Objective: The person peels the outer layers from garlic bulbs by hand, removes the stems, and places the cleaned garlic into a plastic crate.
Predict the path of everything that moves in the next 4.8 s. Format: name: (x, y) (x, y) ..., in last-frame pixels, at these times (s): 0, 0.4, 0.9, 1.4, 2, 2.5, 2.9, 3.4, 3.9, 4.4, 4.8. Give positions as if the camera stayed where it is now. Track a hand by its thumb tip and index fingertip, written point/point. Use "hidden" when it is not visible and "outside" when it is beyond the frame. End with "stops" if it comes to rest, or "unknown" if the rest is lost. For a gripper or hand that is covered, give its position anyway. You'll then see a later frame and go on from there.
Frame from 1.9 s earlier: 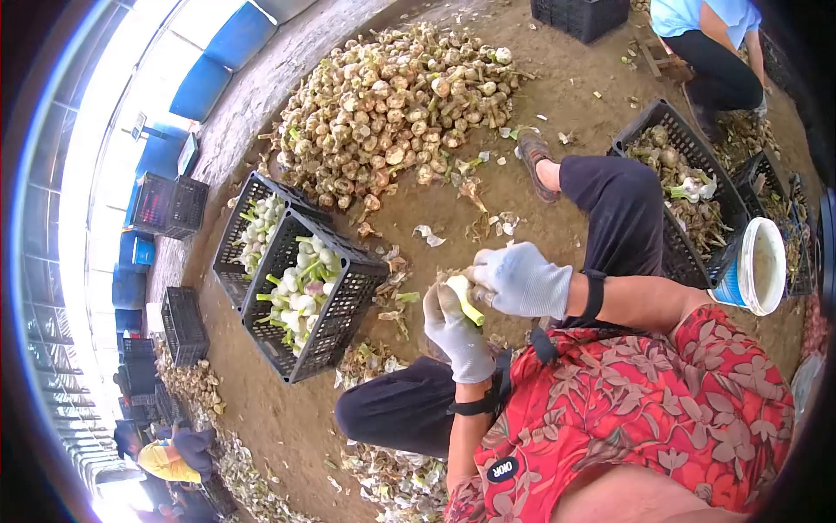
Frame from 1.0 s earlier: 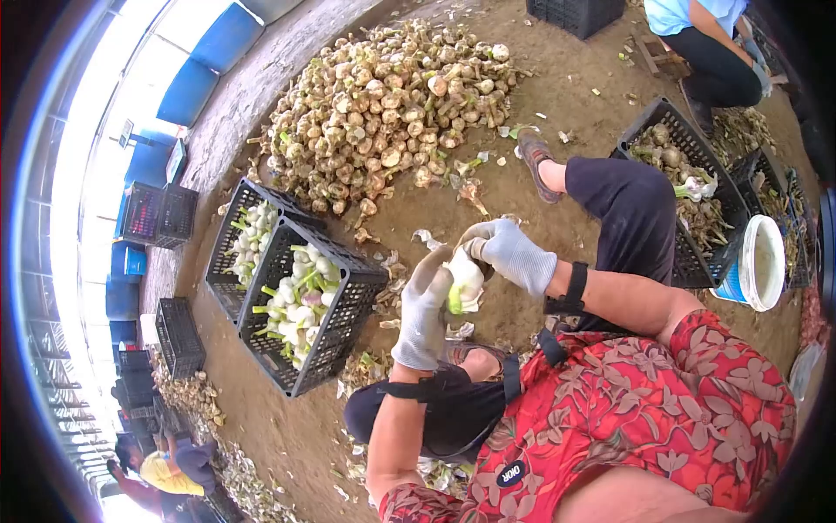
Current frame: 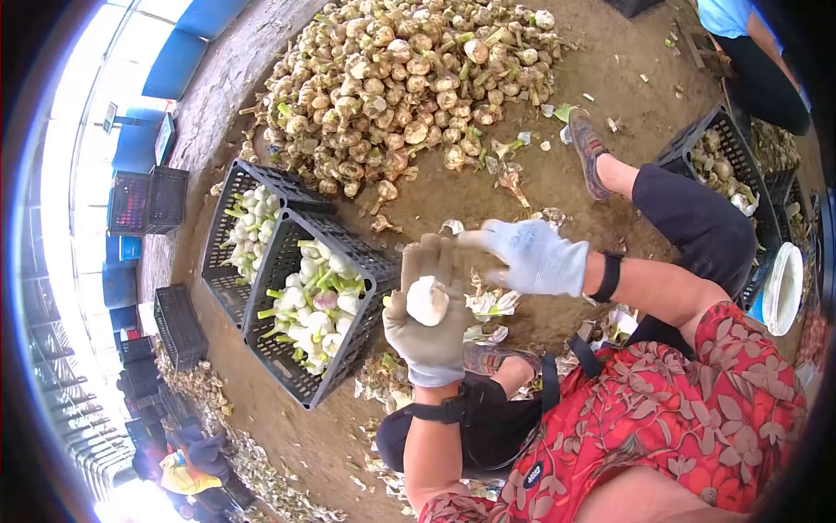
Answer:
white garlic bulb with green stem: (427, 301) (413, 292) (413, 290) (483, 331) (578, 383) (571, 401) (565, 415) (556, 417) (545, 381) (564, 420) (564, 414)
garlic bulb with long dry husk: (509, 179) (509, 179) (507, 176) (477, 256) (553, 348) (546, 382) (545, 386) (545, 379) (529, 355) (555, 385) (553, 377)
left hand: (397, 294)/(413, 248) (380, 281)/(396, 244) (385, 267)/(395, 251) (494, 272)/(463, 230) (555, 372)/(546, 321) (581, 397)/(519, 366) (541, 409)/(534, 363) (504, 388)/(565, 362) (498, 361)/(520, 330) (526, 388)/(551, 379) (523, 395)/(551, 369)
right hand: (490, 279)/(472, 253) (467, 321)/(458, 315) (505, 186)/(515, 170) (487, 249)/(474, 252) (567, 331)/(551, 324) (564, 373)/(549, 362) (562, 377)/(549, 367) (572, 353)/(562, 338) (567, 368)/(558, 365) (578, 252)/(570, 232) (573, 335)/(561, 309)

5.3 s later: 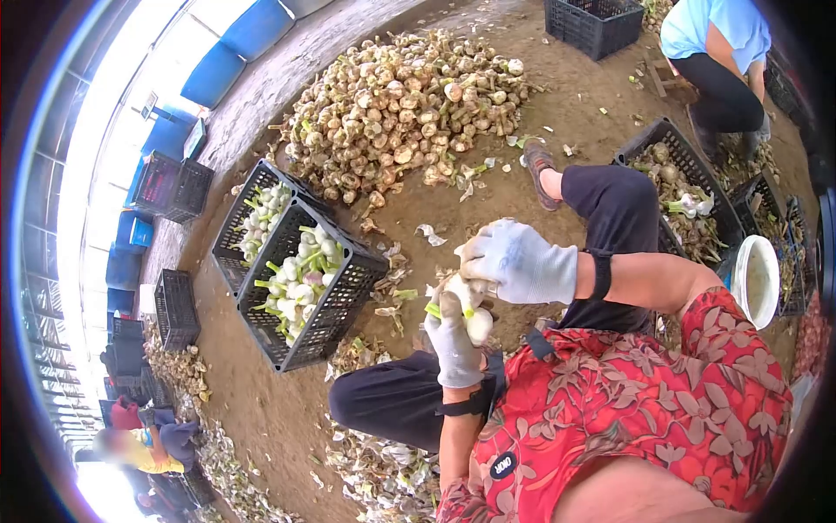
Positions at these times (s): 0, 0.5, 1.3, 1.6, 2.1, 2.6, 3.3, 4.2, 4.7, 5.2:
white garlic bulb with green stem: (478, 326) (471, 318) (461, 308) (461, 318) (439, 325) (294, 243) hidden hidden hidden hidden
garlic bulb with long dry husk: (458, 292) (517, 312) (439, 271) (448, 279) (420, 294) (282, 232) hidden hidden hidden hidden
large garlic bulb with pale stem: hidden hidden hidden hidden hidden hidden hidden hidden (439, 67) (404, 135)
left hand: (439, 294)/(460, 282) (502, 308)/(508, 293) (416, 290)/(445, 267) (420, 290)/(439, 265) (405, 300)/(429, 287) (268, 253)/(288, 229) (557, 325)/(554, 325) (526, 263)/(527, 275) (463, 114)/(426, 100) (426, 142)/(392, 126)
right hand: (490, 285)/(472, 276) (463, 254)/(453, 244) (464, 274)/(460, 272) (468, 214)/(458, 221) (449, 269)/(426, 255) (436, 168)/(424, 168) (450, 58)/(452, 65) (490, 120)/(497, 116) (439, 62)/(448, 81) (397, 128)/(411, 118)

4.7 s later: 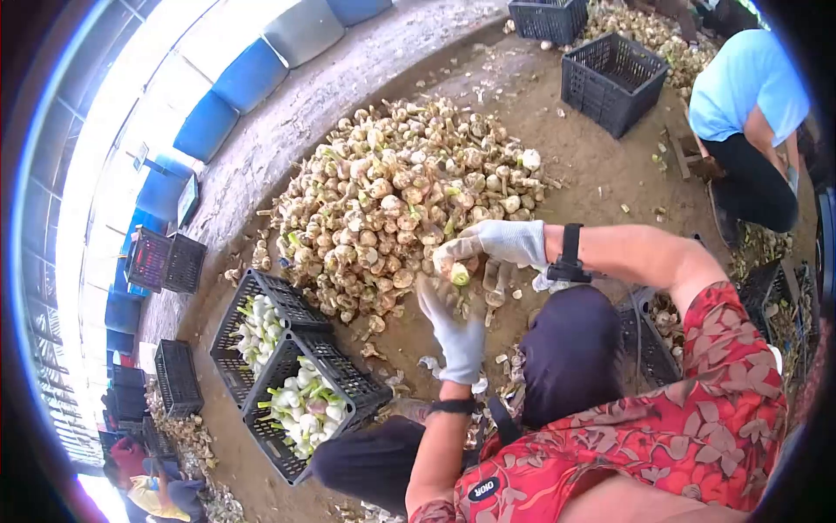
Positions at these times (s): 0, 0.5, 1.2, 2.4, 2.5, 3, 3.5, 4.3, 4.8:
large garlic bulb with pale stem: (448, 261) (405, 402) (407, 406) (418, 397) (415, 391) (427, 389) (441, 373) (293, 395) hidden
left hand: (475, 302)/(430, 280) (431, 392)/(390, 370) (380, 393)/(422, 386) (419, 396)/(408, 369) (413, 388)/(396, 366) (423, 378)/(422, 371) (432, 380)/(428, 367) (478, 438)/(486, 416) (455, 400)/(454, 379)
right hand: (448, 252)/(458, 272) (397, 392)/(412, 357) (429, 383)/(423, 375) (460, 374)/(441, 334) (451, 398)/(418, 352) (442, 395)/(430, 366) (454, 357)/(440, 355) (322, 378)/(318, 367) (483, 274)/(488, 275)

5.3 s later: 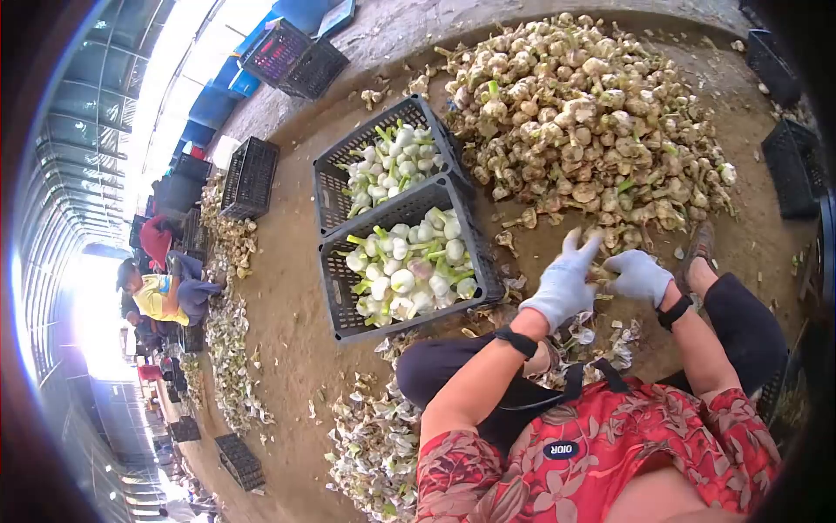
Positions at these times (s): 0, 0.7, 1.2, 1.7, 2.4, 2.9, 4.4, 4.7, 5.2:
garlic bulb with thick green stem: (600, 275) (609, 326) (583, 324) (530, 355) (522, 373) (531, 388) (545, 340) (588, 331) (633, 354)
left hand: (595, 282)/(593, 230) (627, 330)/(601, 299) (592, 329)/(560, 303) (552, 365)/(508, 345) (490, 362)/(532, 359) (501, 368)/(523, 357) (556, 354)/(539, 324) (602, 340)/(584, 314) (628, 373)/(632, 321)
right hand: (605, 285)/(607, 272) (625, 312)/(608, 306) (596, 303)/(584, 299) (544, 330)/(531, 328) (581, 289)/(566, 282) (540, 387)/(522, 359) (565, 319)/(554, 315) (601, 309)/(608, 293) (643, 310)/(642, 284)

